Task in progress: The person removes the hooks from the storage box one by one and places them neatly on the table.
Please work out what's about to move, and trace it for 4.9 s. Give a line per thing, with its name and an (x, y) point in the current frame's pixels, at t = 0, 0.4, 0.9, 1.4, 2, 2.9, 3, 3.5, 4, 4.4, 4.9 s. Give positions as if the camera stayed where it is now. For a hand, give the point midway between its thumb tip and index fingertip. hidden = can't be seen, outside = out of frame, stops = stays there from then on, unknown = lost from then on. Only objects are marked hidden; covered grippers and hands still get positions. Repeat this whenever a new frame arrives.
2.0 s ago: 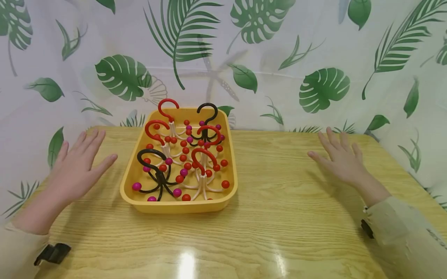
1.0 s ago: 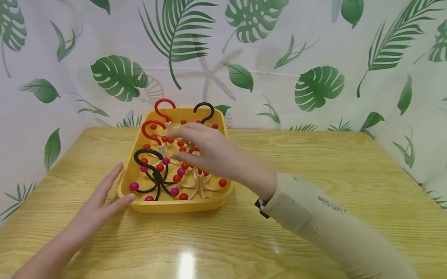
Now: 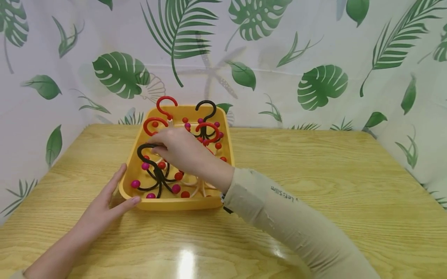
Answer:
black hook with pink beads: (159, 174) (157, 164) (163, 135) (227, 102) (250, 113) (248, 127) stops
right hand: (161, 149) (162, 138) (177, 97) (246, 66) (263, 89) (259, 106) (260, 106) (258, 103) (219, 132) (207, 150) (205, 147)

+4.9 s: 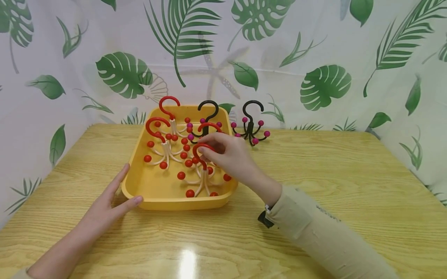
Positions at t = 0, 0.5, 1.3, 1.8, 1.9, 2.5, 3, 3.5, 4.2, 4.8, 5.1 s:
red and cream hook with red beads: (205, 174) (206, 163) (262, 127) (290, 123) (292, 123) (299, 128) (291, 129) stops
right hand: (208, 147) (209, 134) (270, 92) (295, 96) (298, 96) (304, 105) (300, 108) (299, 108) (270, 96) (218, 130) (217, 133)

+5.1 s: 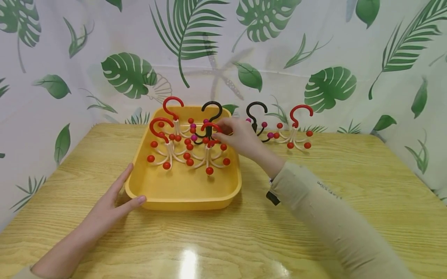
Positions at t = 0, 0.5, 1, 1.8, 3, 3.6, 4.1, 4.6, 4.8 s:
red and cream hook with red beads: (208, 151) (208, 152) (221, 137) (262, 143) (256, 151) stops
right hand: (221, 134) (220, 132) (237, 112) (270, 117) (265, 129) (264, 121) (241, 97) (190, 98) (176, 109)

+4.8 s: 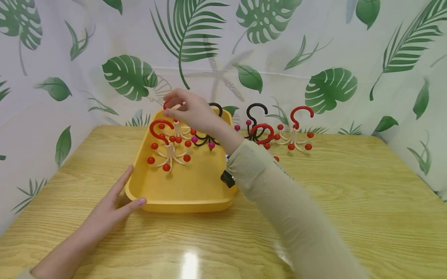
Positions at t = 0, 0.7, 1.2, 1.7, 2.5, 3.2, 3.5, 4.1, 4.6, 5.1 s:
red and cream hook with red beads: (170, 148) (169, 150) (169, 141) (203, 139) (295, 141) (306, 151) (306, 154) stops
right hand: (176, 110) (173, 126) (178, 116) (214, 107) (313, 110) (320, 125) (319, 129) (318, 132) stops

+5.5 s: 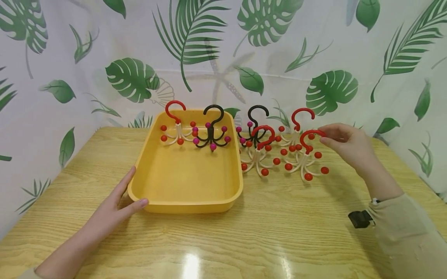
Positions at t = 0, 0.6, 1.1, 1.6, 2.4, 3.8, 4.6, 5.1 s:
red and cream hook with red beads: (179, 127) (179, 127) (179, 127) (179, 127) (177, 128) (172, 142) (239, 159) (273, 167)
right hand: (318, 133) (285, 114) (224, 104) (192, 105) (184, 115) (174, 119) (240, 125) (275, 136)

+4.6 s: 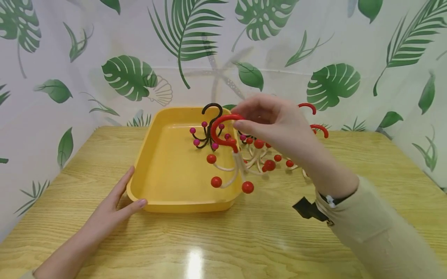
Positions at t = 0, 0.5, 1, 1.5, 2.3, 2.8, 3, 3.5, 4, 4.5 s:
red and cream hook with red beads: (237, 157) (273, 165) (267, 176) (266, 178) stops
right hand: (239, 122) (275, 133) (275, 145) (276, 151) (279, 153) (280, 155) (279, 154) (284, 131) (243, 112) (204, 96)

